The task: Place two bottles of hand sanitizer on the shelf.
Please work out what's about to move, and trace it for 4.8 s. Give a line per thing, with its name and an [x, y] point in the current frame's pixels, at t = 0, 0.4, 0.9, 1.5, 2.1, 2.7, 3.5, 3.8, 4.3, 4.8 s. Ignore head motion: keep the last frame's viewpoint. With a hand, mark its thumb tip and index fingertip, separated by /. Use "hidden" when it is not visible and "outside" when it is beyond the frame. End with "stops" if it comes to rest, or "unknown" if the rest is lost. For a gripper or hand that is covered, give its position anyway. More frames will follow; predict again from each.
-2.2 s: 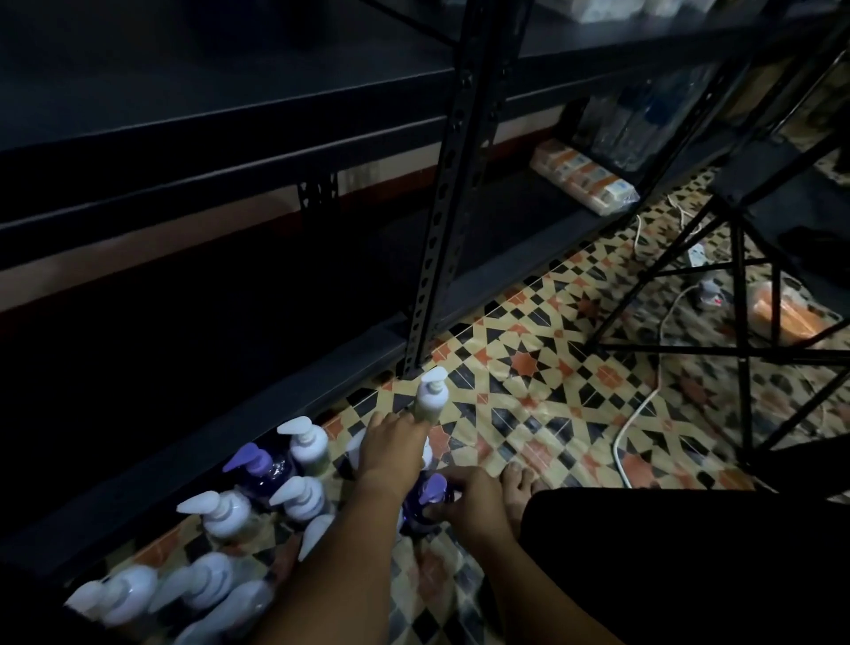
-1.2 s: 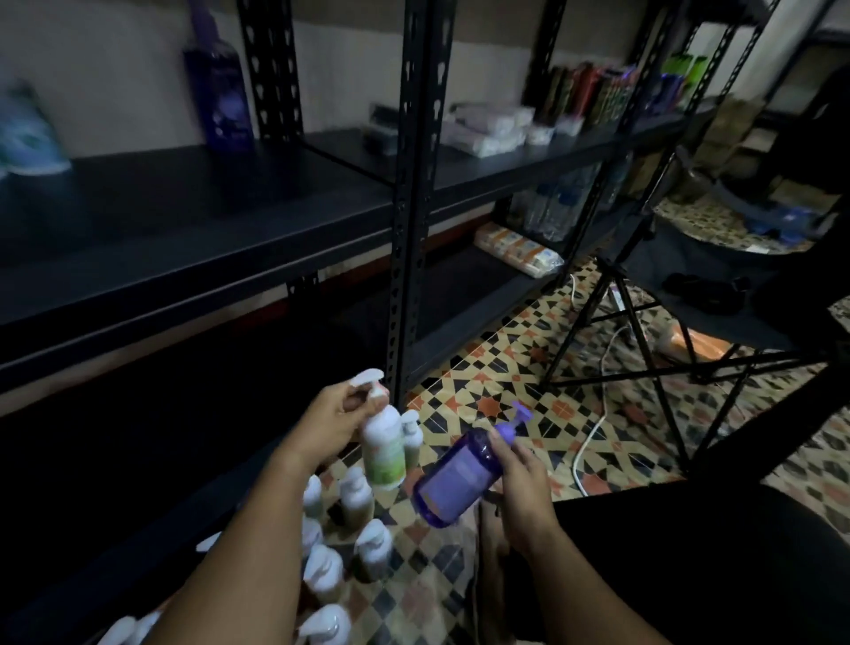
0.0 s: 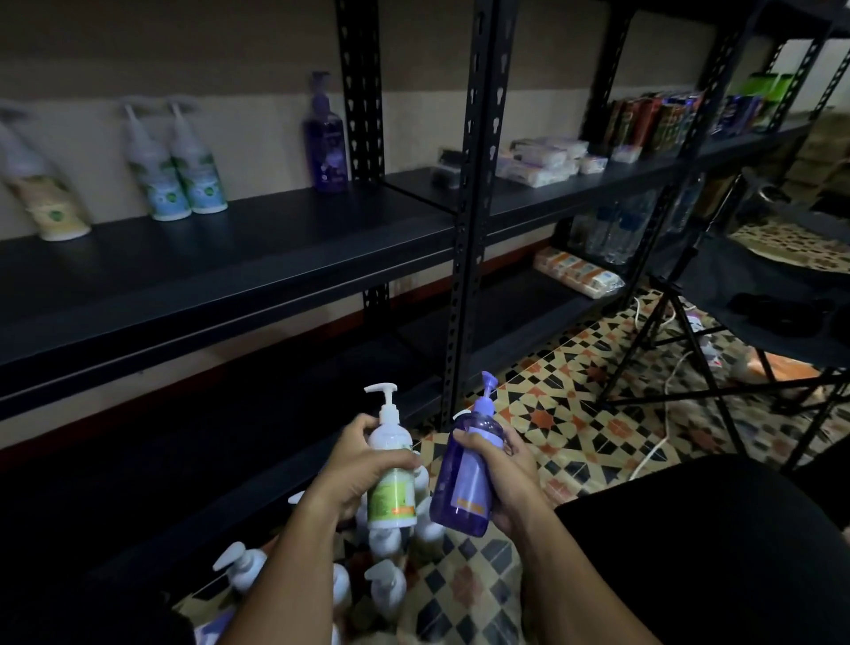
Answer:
purple pump bottle: [469, 472] [473, 468] [471, 461] [476, 454] [463, 452] [461, 441] [346, 236] [299, 186] [288, 174] [293, 158]
white pump bottle with green label: [390, 472] [393, 452] [393, 444] [400, 446] [398, 438] [388, 425] [256, 206] [198, 185] [166, 187] [157, 191]
left hand: [422, 467]/[396, 437] [418, 426]/[414, 412] [416, 426]/[400, 405] [429, 429]/[403, 404] [405, 419]/[397, 402] [419, 422]/[388, 389] [297, 197]/[234, 154] [237, 172]/[176, 150] [203, 174]/[148, 154] [192, 179]/[137, 160]
right hand: [453, 440]/[471, 425] [448, 437]/[474, 417] [458, 435]/[486, 418] [444, 437]/[485, 404] [453, 433]/[473, 406] [433, 447]/[466, 399] [329, 271]/[383, 206] [291, 228]/[338, 164] [283, 212]/[323, 156] [292, 186]/[328, 157]

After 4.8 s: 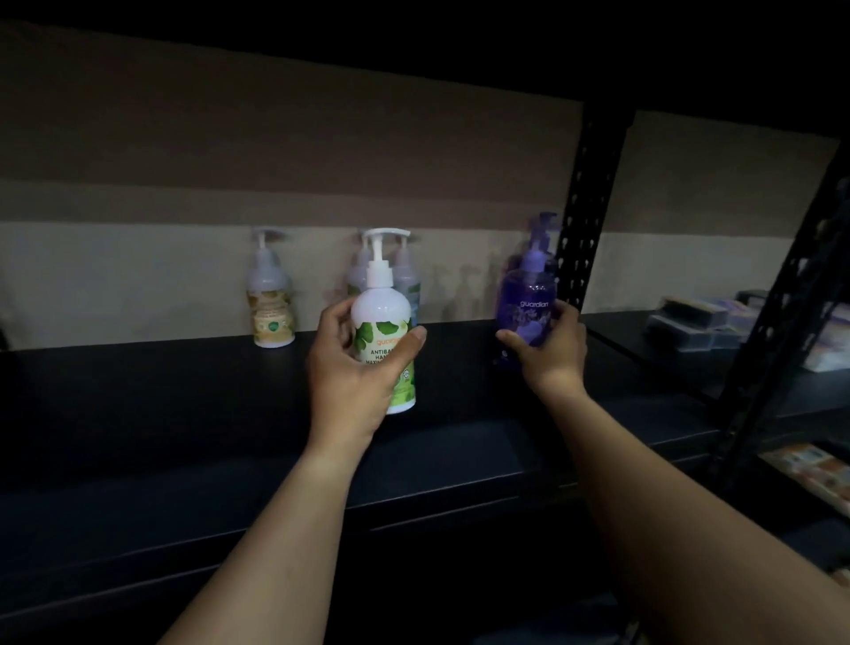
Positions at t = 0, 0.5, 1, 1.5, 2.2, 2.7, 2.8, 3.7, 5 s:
purple pump bottle: [526, 314] [510, 286] [502, 282] [500, 280] [498, 283] stops
white pump bottle with green label: [382, 342] [378, 335] [373, 333] [375, 332] [376, 333] [366, 343] [353, 352] [292, 394] [143, 308]
left hand: [420, 332]/[372, 304] [414, 321]/[366, 296] [406, 317]/[362, 295] [407, 315]/[360, 293] [407, 317]/[361, 295] [399, 333]/[349, 303] [387, 342]/[339, 310] [324, 409]/[262, 350] [156, 337]/[106, 317]
right hand: [502, 332]/[548, 305] [491, 316]/[526, 303] [483, 315]/[516, 305] [484, 314]/[511, 307] [484, 322]/[516, 302] [382, 388]/[392, 346] [374, 400]/[384, 361] [347, 429]/[338, 398] [209, 411]/[208, 375]

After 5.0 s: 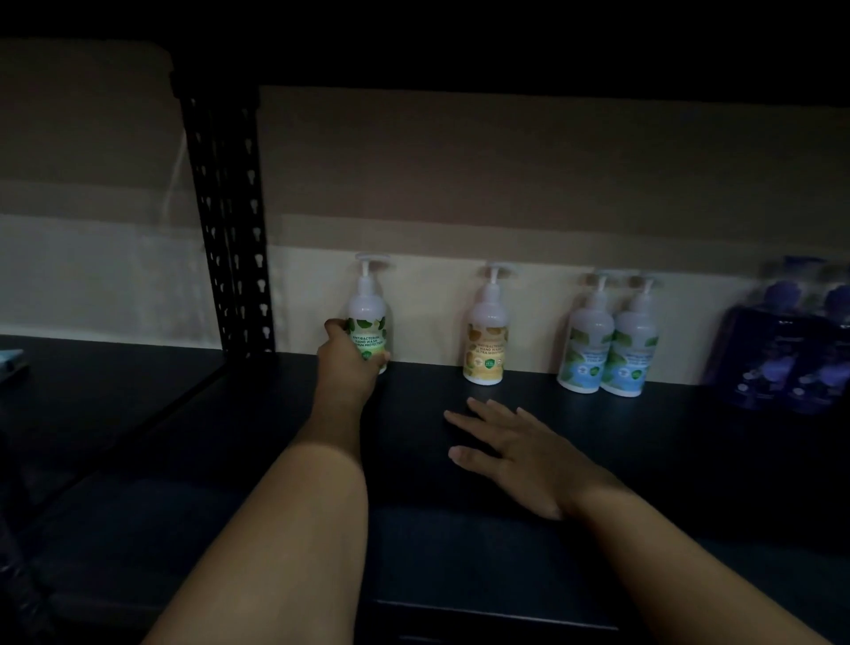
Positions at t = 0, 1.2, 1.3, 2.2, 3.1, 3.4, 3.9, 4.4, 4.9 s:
white pump bottle with green label: [367, 327] [346, 318] [346, 317] [336, 316] [337, 328] stops
left hand: [386, 358]/[350, 334] [362, 353]/[325, 330] [361, 357]/[320, 326] [344, 364]/[305, 321] [526, 477]/[502, 440] outside outside outside outside
right hand: [452, 448]/[442, 407] [450, 447]/[442, 407] [452, 448]/[443, 408] [452, 448]/[444, 409] [597, 596]/[583, 519] outside outside outside outside

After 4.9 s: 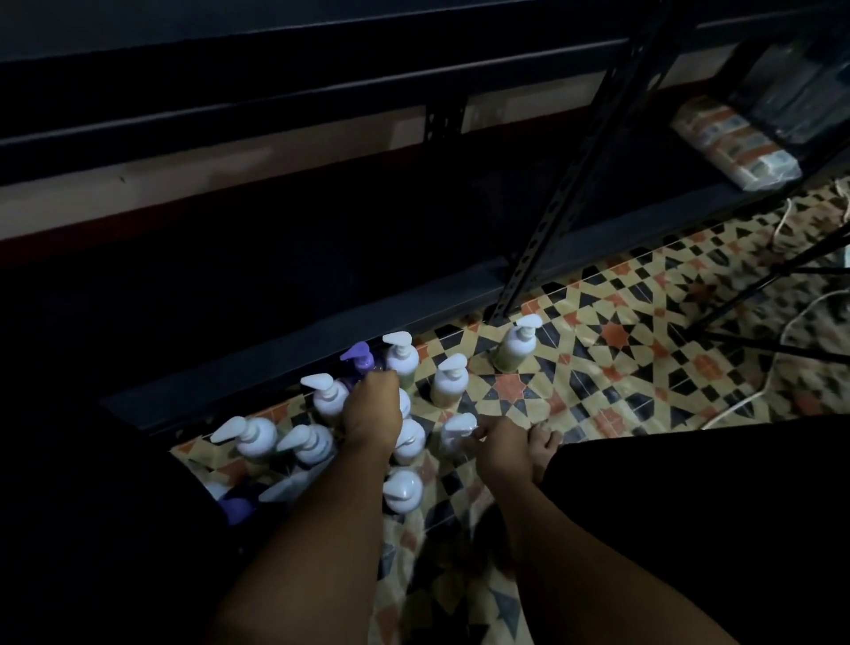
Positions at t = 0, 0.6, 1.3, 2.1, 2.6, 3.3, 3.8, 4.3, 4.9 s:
white pump bottle with blue label: [400, 404] [406, 381] [374, 437] [380, 439] [375, 441] [386, 434] [373, 430] [369, 399] [203, 164]
white pump bottle with green label: [458, 436] [475, 421] [463, 474] [465, 459] [460, 459] [461, 447] [463, 445] [447, 421] [357, 132]
left hand: [387, 394]/[393, 399] [409, 368]/[400, 343] [374, 360]/[383, 380] [407, 410]/[367, 408] [421, 429]/[375, 396] [397, 415]/[386, 398] [406, 418]/[376, 386] [396, 381]/[361, 336] [198, 90]/outside
right hand: [459, 443]/[470, 447] [489, 399]/[483, 389] [464, 392]/[451, 408] [434, 432]/[473, 406] [426, 427]/[462, 392] [450, 423]/[467, 407] [430, 445]/[481, 402] [414, 418]/[441, 369] [297, 151]/[360, 24]

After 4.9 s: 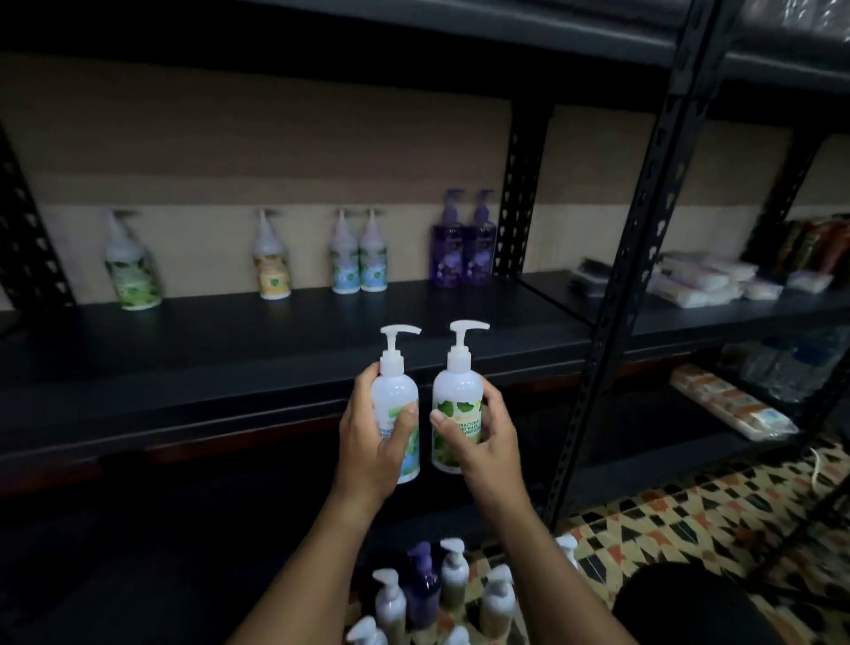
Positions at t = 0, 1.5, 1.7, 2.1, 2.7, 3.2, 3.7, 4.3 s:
white pump bottle with blue label: [394, 420] [356, 287] [352, 281] [349, 274] stops
white pump bottle with green label: [457, 414] [417, 297] [417, 297] [418, 297] [418, 298] [418, 298] [418, 297] [404, 302]
left hand: [412, 403]/[390, 367] [379, 298]/[343, 256] [372, 297]/[346, 274] [367, 306]/[342, 289] [363, 299]/[339, 292] [364, 298]/[337, 293] [368, 300]/[338, 295] [357, 314]/[332, 301]
right hand: [435, 419]/[460, 378] [397, 297]/[414, 277] [397, 297]/[414, 278] [398, 297]/[414, 278] [397, 300]/[414, 280] [398, 300]/[414, 280] [398, 297]/[413, 278] [387, 311]/[397, 281]

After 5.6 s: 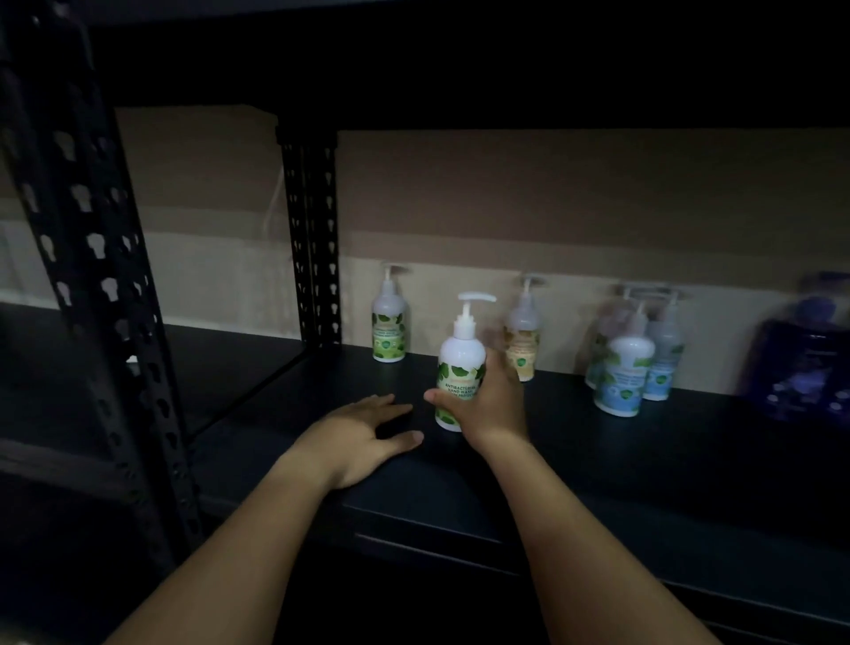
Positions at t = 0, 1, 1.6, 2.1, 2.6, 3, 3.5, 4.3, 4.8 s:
white pump bottle with green label: [460, 378] [416, 335] [377, 340] [355, 335] [351, 322] [354, 319] [357, 321] [357, 321] hidden
left hand: [422, 433]/[415, 401] [415, 416]/[406, 385] [394, 409]/[373, 387] [335, 409]/[329, 386] [341, 402]/[339, 378] [343, 400]/[340, 376] [343, 403]/[339, 382] [642, 597]/[649, 574] outside
right hand: [424, 395]/[467, 357] [388, 360]/[429, 332] [367, 352]/[388, 306] [344, 342]/[371, 299] [339, 328]/[365, 294] [345, 327]/[370, 290] [366, 366]/[394, 312] [663, 604]/[657, 572] outside

